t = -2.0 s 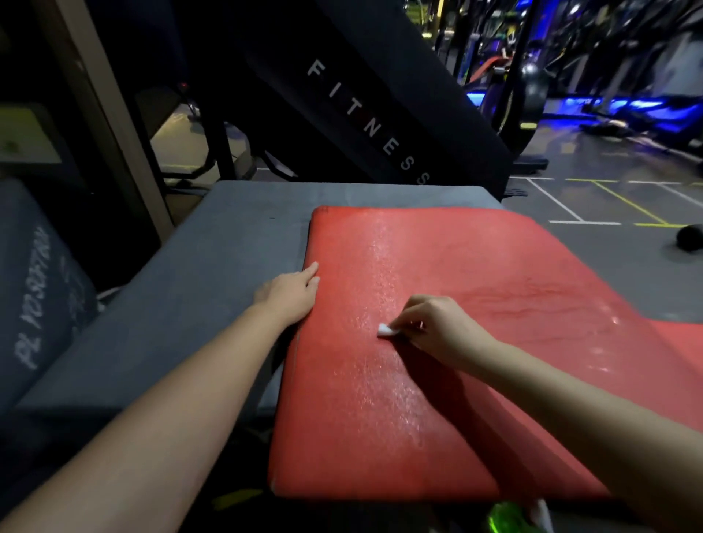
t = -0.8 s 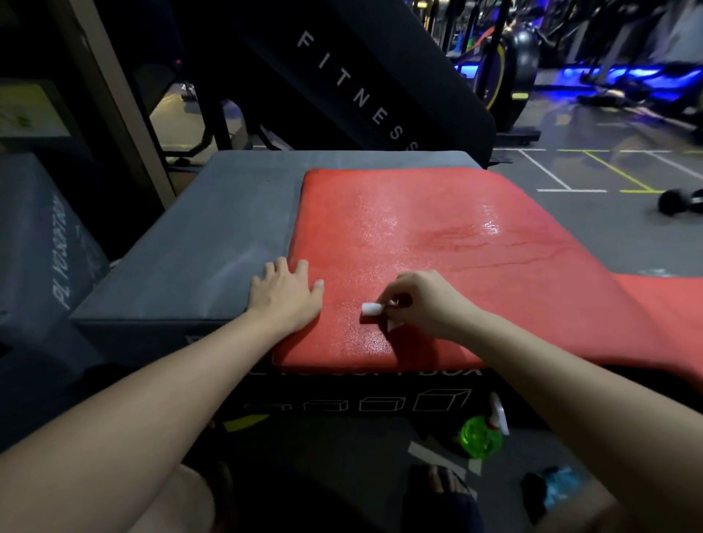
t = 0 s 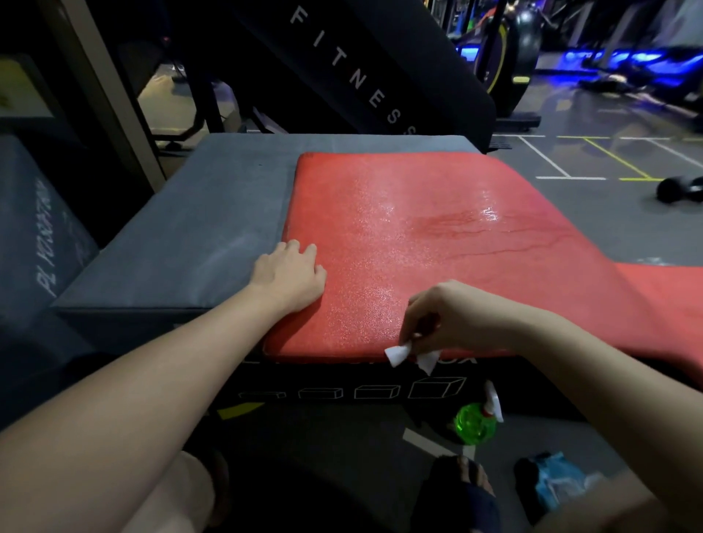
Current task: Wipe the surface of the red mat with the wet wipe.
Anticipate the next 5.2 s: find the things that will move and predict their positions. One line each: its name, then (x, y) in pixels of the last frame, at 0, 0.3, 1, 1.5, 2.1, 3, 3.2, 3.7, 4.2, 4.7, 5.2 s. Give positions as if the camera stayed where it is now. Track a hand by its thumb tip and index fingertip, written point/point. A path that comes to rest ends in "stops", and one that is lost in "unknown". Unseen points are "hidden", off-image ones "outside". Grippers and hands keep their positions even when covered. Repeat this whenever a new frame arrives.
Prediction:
white wet wipe: (404, 354) (391, 283) (382, 244) (386, 231) (385, 231) (369, 202) (362, 177) (357, 164) (359, 158) (365, 163) (370, 178)
left hand: (317, 263)/(307, 251) (315, 257)/(306, 249) (333, 222)/(317, 202) (341, 227)/(331, 204) (340, 194)/(331, 193) (340, 199)/(336, 179) stops
right hand: (411, 351)/(401, 342) (400, 295)/(396, 285) (378, 245)/(389, 246) (393, 231)/(389, 227) (387, 231)/(388, 230) (378, 204)/(377, 202) (375, 175)/(370, 176) (368, 167)/(366, 166) (371, 161)/(367, 157) (378, 167)/(371, 163) (380, 182)/(376, 177)

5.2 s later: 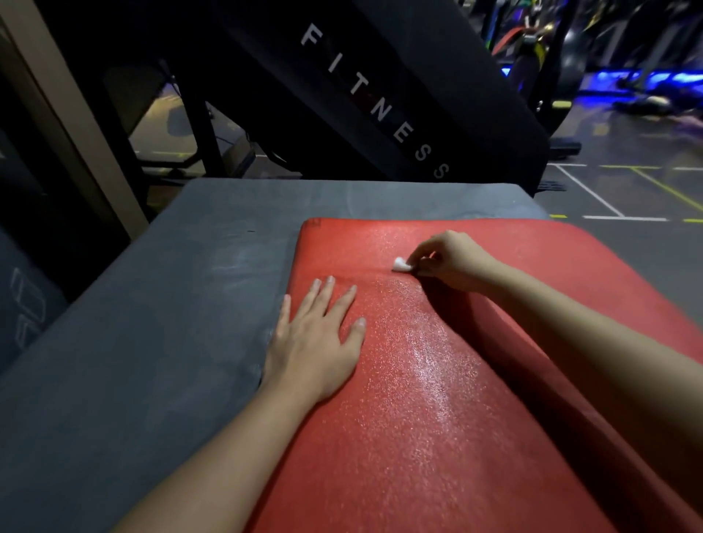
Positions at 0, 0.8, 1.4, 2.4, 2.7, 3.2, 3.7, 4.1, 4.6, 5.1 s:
white wet wipe: (403, 265) (423, 339) (442, 414) (455, 495) outside (465, 499) (301, 496) outside outside (363, 468)
red exercise mat: (500, 363) (500, 363) (500, 363) (500, 363) (537, 360) (536, 351) (483, 354) (467, 370) stops
left hand: (361, 317)/(352, 278) (361, 315)/(350, 282) (365, 451)/(316, 384) (341, 512)/(243, 443) (363, 508)/(246, 438) (342, 413)/(248, 390) (215, 423)/(141, 422) (222, 426)/(185, 397) (280, 417)/(256, 372) (309, 359)/(299, 320)
right hand: (418, 274)/(411, 264) (441, 347)/(433, 336) (466, 433)/(455, 411) (457, 498)/(465, 489) outside (498, 522)/(479, 497) (327, 504)/(321, 483) outside outside (371, 481)/(379, 465)

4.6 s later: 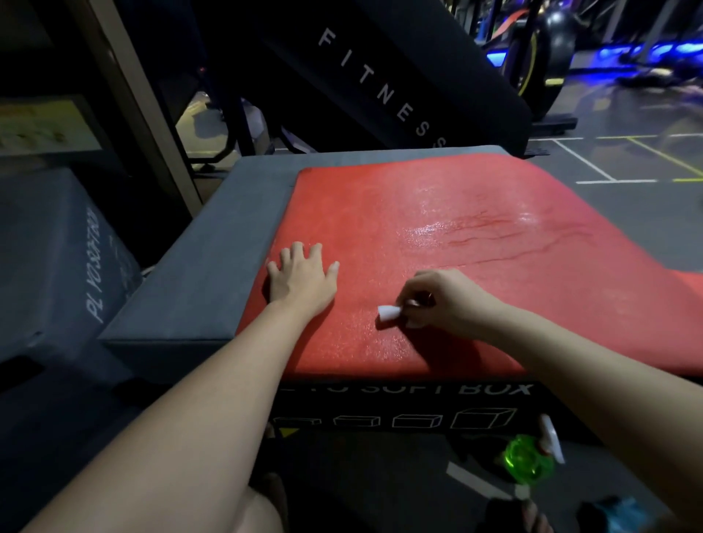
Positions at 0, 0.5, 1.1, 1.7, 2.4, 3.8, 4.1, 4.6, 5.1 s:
white wet wipe: (390, 313) (382, 274) (378, 248) (376, 227) (372, 207) (380, 173) (381, 180) (384, 192) (386, 217)
left hand: (334, 260)/(316, 245) (347, 235)/(338, 220) (345, 239)/(337, 221) (346, 238)/(338, 217) stops
right hand: (406, 320)/(398, 309) (387, 278)/(391, 274) (390, 252)/(384, 244) (386, 228)/(378, 220) (377, 209)/(380, 208) (387, 176)/(385, 172) (385, 182)/(386, 180) (390, 196)/(389, 190) (391, 217)/(389, 213)

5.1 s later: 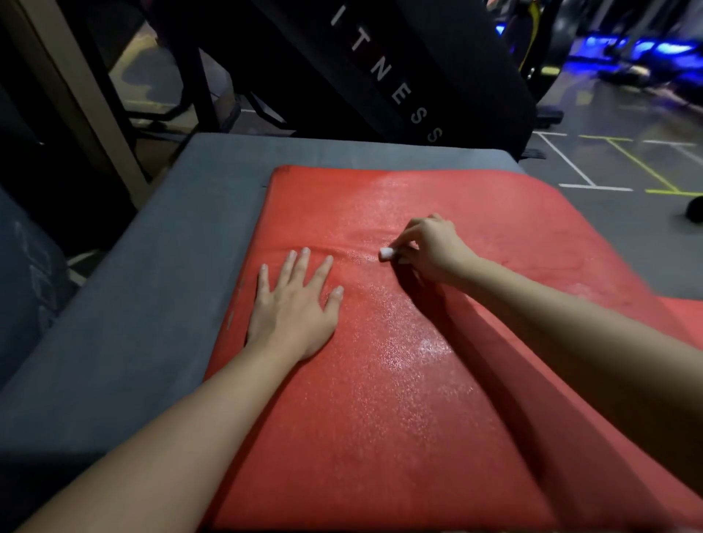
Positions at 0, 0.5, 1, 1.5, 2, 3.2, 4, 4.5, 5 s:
white wet wipe: (388, 253) (394, 311) (401, 373) (413, 460) outside (430, 396) (410, 272) (400, 254) (396, 225)
left hand: (338, 284)/(327, 249) (336, 284)/(325, 253) (345, 304)/(343, 281) (361, 365)/(354, 322) (360, 366)/(352, 322) (366, 296)/(345, 270) (370, 294)/(360, 257) stops
right hand: (395, 254)/(392, 248) (406, 316)/(399, 305) (419, 379)/(409, 367) (431, 459)/(419, 446) outside/(452, 531) (440, 396)/(435, 389) (423, 283)/(418, 273) (414, 260)/(408, 251) (405, 233)/(405, 225)

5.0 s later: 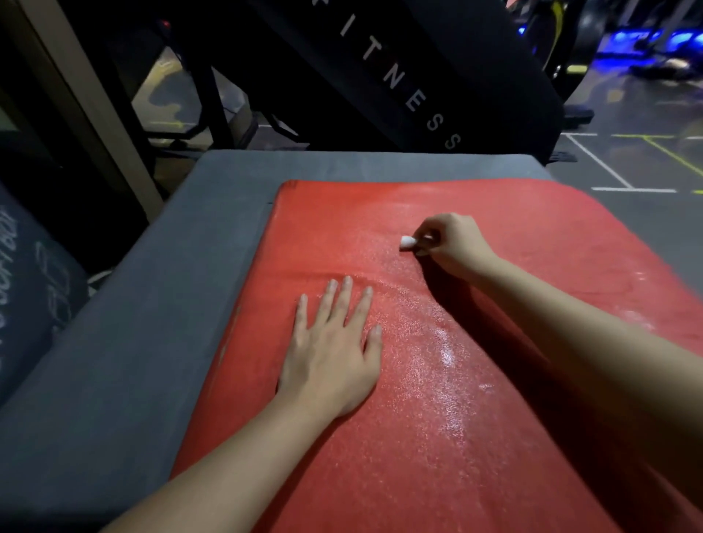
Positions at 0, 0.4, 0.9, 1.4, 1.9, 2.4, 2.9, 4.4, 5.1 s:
white wet wipe: (409, 242) (408, 215) (402, 192) (403, 180) (420, 183) (430, 206) (428, 245) (458, 355) outside
left hand: (377, 324)/(368, 279) (378, 324)/(370, 278) (377, 324)/(370, 280) (378, 324)/(371, 279) (379, 324)/(371, 278) (378, 321)/(371, 276) (377, 321)/(369, 276) (372, 338)/(363, 299) (389, 448)/(380, 382)
right hand: (419, 251)/(419, 242) (409, 217)/(416, 216) (414, 194)/(412, 193) (405, 181)/(416, 186) (415, 186)/(430, 190) (433, 208)/(442, 210) (449, 242)/(437, 243) (482, 360)/(466, 350) outside

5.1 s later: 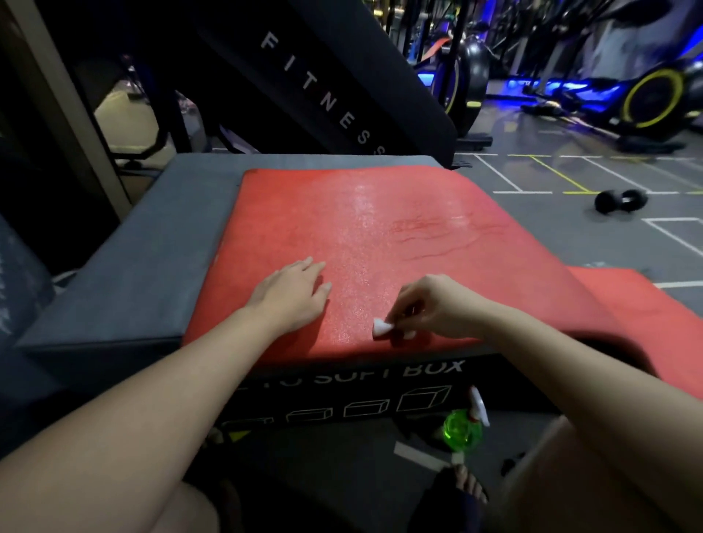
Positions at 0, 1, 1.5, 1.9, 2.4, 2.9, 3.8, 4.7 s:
white wet wipe: (383, 327) (406, 312) (396, 287) (382, 244) (372, 218) (365, 202) (356, 179) (363, 174)
left hand: (327, 282)/(321, 258) (342, 246)/(327, 245) (330, 232)/(322, 233) (335, 234)/(328, 217) (336, 232)/(330, 214) (337, 227)/(330, 212) (338, 221)/(332, 205) (336, 222)/(330, 206)
right hand: (399, 325)/(390, 321) (422, 312)/(414, 307) (412, 285)/(403, 280) (394, 247)/(388, 241) (384, 221)/(377, 216) (377, 198)/(370, 198) (365, 180)/(361, 179) (370, 179)/(369, 177)

